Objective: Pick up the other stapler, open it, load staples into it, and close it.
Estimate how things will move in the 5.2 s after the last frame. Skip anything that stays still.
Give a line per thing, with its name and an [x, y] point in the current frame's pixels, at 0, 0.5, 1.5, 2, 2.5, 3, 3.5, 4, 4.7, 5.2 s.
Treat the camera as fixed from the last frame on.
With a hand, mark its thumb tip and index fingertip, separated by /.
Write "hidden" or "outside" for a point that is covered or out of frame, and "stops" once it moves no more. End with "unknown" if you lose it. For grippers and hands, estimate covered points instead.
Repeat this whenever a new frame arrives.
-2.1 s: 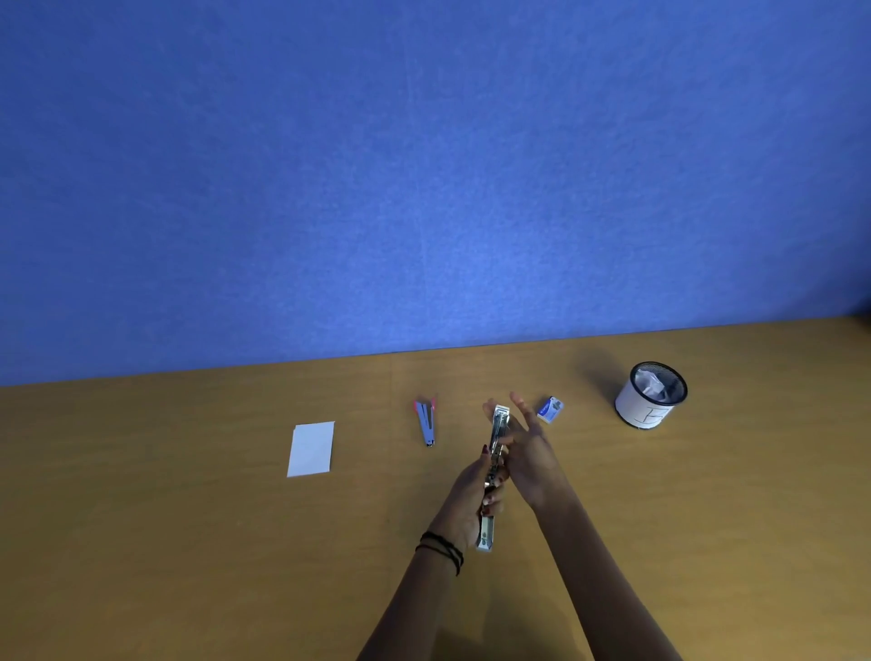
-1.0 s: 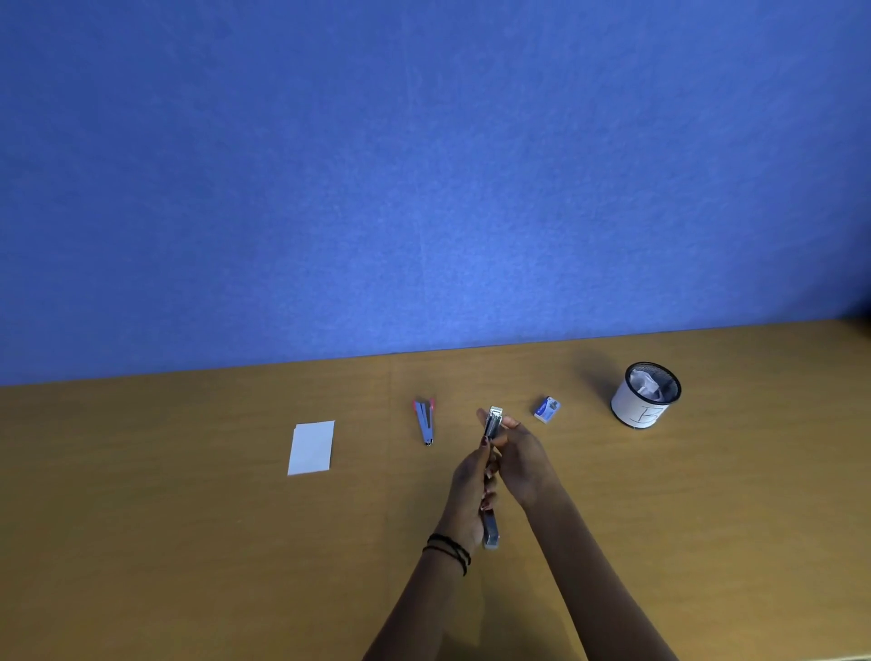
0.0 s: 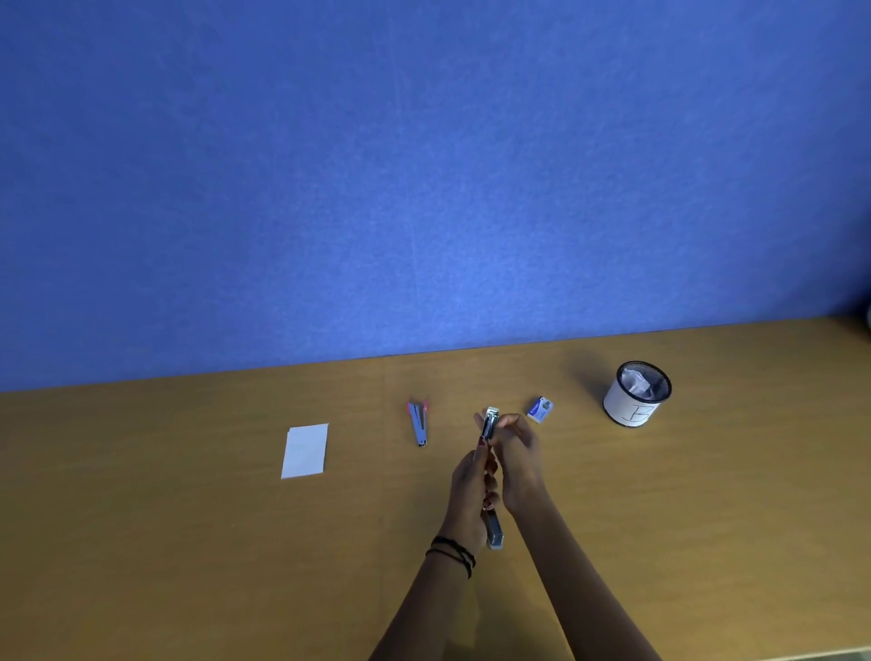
silver metal stapler: [490, 477] [484, 467] [469, 476] [450, 486] [460, 489] [450, 494] [460, 526] [473, 546] [457, 526] [455, 503]
left hand: [488, 447]/[498, 464] [486, 438]/[505, 441] [472, 431]/[483, 444] [451, 432]/[466, 442] [454, 431]/[472, 442] [450, 428]/[469, 445] [461, 476]/[477, 489] [477, 510]/[493, 519] [456, 461]/[478, 477] [453, 435]/[471, 448]
right hand: [494, 438]/[496, 430] [490, 430]/[481, 432] [476, 437]/[475, 438] [461, 442]/[456, 443] [463, 440]/[460, 443] [456, 450]/[456, 450] [460, 482]/[459, 493] [469, 509]/[473, 525] [467, 478]/[465, 485] [456, 457]/[458, 456]

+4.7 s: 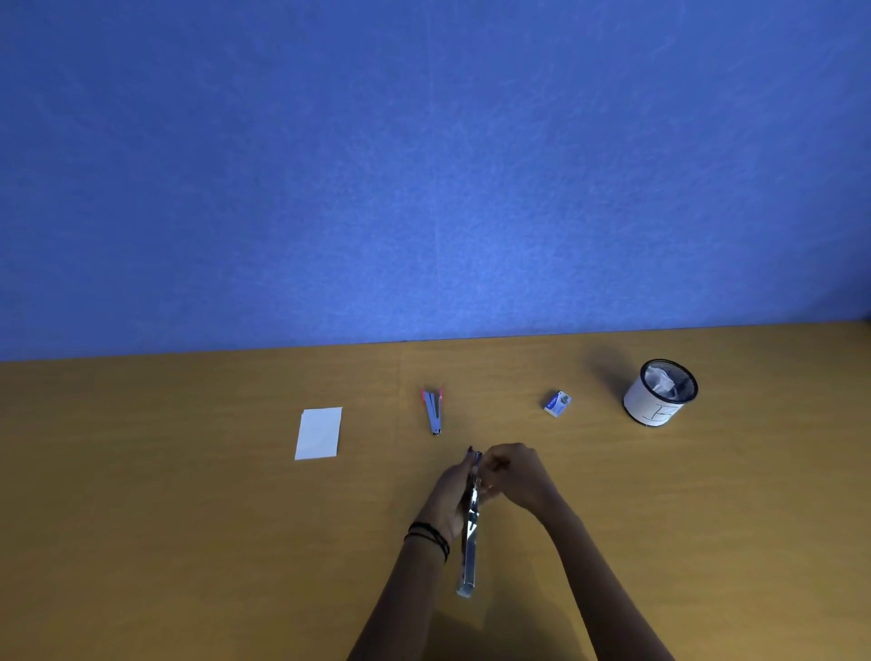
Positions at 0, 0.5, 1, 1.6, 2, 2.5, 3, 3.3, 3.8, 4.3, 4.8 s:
silver metal stapler: [472, 518] [471, 496] [473, 492] [471, 485] [467, 480] [459, 473] [454, 455] [460, 428] [459, 426] [496, 463] [466, 464]
left hand: [473, 452]/[495, 471] [472, 427]/[489, 441] [477, 426]/[491, 435] [461, 411]/[485, 421] [459, 407]/[481, 418] [436, 400]/[465, 399] [422, 389]/[449, 383] [443, 393]/[476, 393] [452, 401]/[473, 419] [496, 446]/[478, 463] [473, 437]/[480, 452]
right hand: [484, 471]/[481, 477] [475, 449]/[476, 449] [477, 427]/[478, 437] [471, 432]/[470, 433] [467, 430]/[472, 432] [462, 445]/[469, 448] [456, 447]/[458, 442] [472, 433]/[469, 429] [470, 431]/[469, 429] [504, 454]/[483, 460] [508, 471]/[497, 461]

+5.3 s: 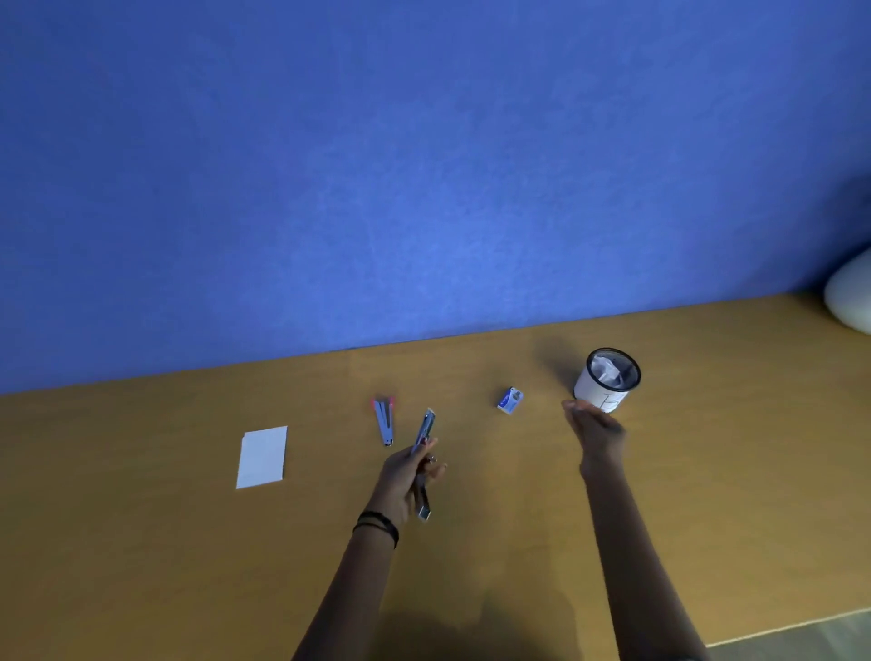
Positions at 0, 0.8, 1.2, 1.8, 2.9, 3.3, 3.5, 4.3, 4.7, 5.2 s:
silver metal stapler: [419, 465] [440, 452] [438, 467] [459, 480] [459, 487] stops
small blue staple box: [509, 399] [509, 399] [509, 399] [508, 401] [471, 430] [469, 429] [470, 432] [461, 449] [455, 452] [454, 460]
left hand: [434, 443]/[438, 449] [453, 427]/[456, 432] [445, 440]/[449, 449] [465, 455]/[463, 469] [462, 417]/[477, 408] [461, 414]/[475, 404] [463, 423]/[482, 418] [453, 433]/[472, 433] [447, 436]/[466, 437] [448, 440]/[468, 444]
right hand: [571, 412]/[572, 410] [623, 369]/[612, 356] [525, 404]/[517, 388] [504, 411]/[506, 393] [468, 450]/[466, 411] [466, 450]/[467, 413] [472, 452]/[471, 420] [480, 425]/[468, 420] [478, 426]/[469, 421] [471, 438]/[469, 438]

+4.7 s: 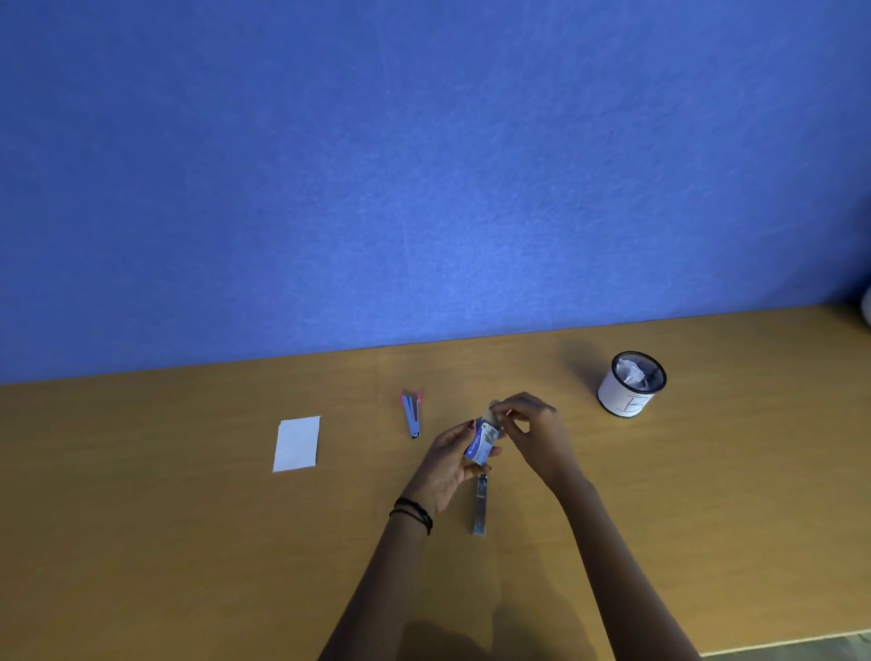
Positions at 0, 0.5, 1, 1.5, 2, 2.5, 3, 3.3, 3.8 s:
small blue staple box: [482, 442] [480, 449] [471, 464] [472, 468] [462, 469] stops
left hand: [474, 426]/[493, 428] [475, 429]/[494, 434] [466, 452]/[479, 465] [469, 443]/[478, 462] [461, 450]/[474, 463] [454, 449]/[468, 462] [462, 456]/[477, 450] [466, 456]/[481, 449] [462, 452]/[473, 453]
right hand: [505, 417]/[496, 413] [497, 430]/[495, 430] [481, 459]/[474, 463] [479, 462]/[473, 467] [474, 462]/[470, 461] [464, 467]/[463, 461] [475, 456]/[469, 456] [478, 455]/[473, 454] [472, 459]/[465, 453]

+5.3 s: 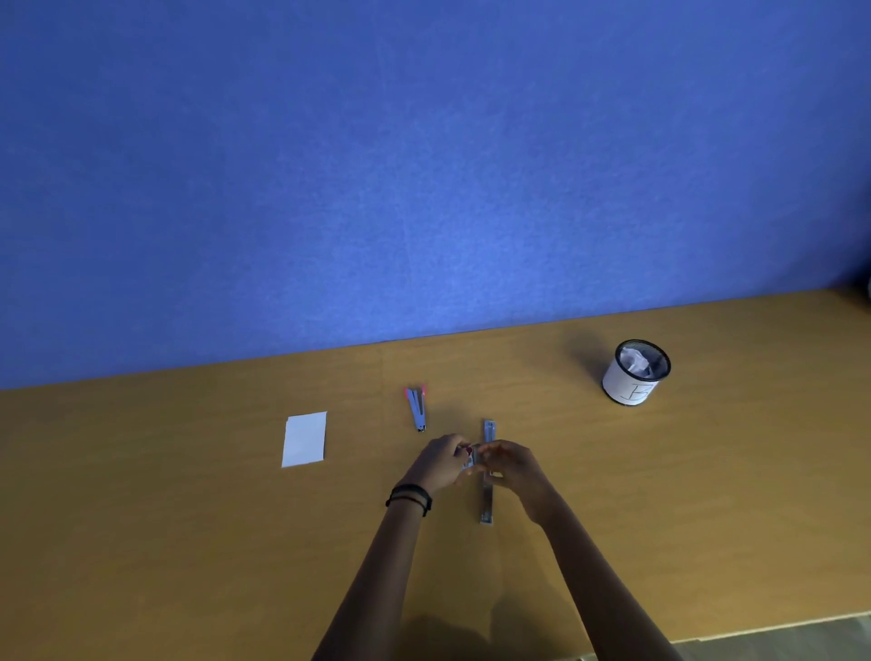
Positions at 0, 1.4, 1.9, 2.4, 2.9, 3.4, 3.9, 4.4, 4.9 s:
small blue staple box: [468, 458] [474, 445] [476, 442] [480, 446] [483, 442] [486, 438] [480, 437] [475, 432] [489, 426]
strip of staples: hidden hidden [494, 407] [506, 407] [511, 413] hidden hidden hidden hidden
left hand: [462, 445]/[468, 446] [472, 435]/[485, 423] [474, 435]/[481, 417] [481, 440]/[482, 415] [482, 437]/[485, 420] [483, 432]/[480, 407] [475, 431]/[479, 415] [465, 422]/[479, 412] [479, 425]/[486, 415]
right hand: [484, 455]/[477, 457] [483, 419]/[481, 417] [498, 407]/[494, 408] [516, 399]/[499, 397] [517, 414]/[501, 413] [499, 416]/[493, 414] [495, 421]/[489, 422] [478, 434]/[477, 417] [484, 447]/[489, 414]

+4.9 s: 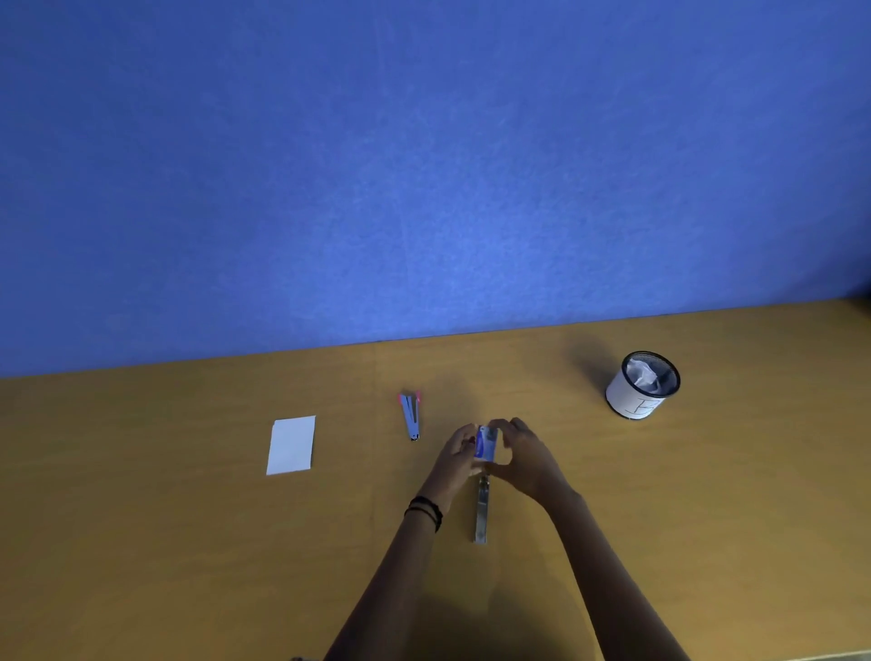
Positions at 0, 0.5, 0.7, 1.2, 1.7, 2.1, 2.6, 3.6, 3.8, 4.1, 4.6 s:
small blue staple box: [486, 443] [551, 413] [553, 402] [550, 396] stops
left hand: [476, 441]/[484, 429] [465, 457]/[464, 454] [469, 451]/[470, 453] [481, 484]/[487, 467] [496, 484]/[493, 474] [486, 470]/[486, 470] [488, 468]/[483, 470] [487, 472]/[480, 471] stops
right hand: [480, 465]/[487, 429] [554, 436]/[554, 406] [558, 423]/[555, 395] [559, 413]/[548, 381] [537, 429]/[522, 425] [508, 457]/[500, 453] [502, 453]/[495, 452] [490, 457]/[487, 460] [488, 466]/[485, 467] [487, 469]/[482, 464] [491, 483]/[486, 475]

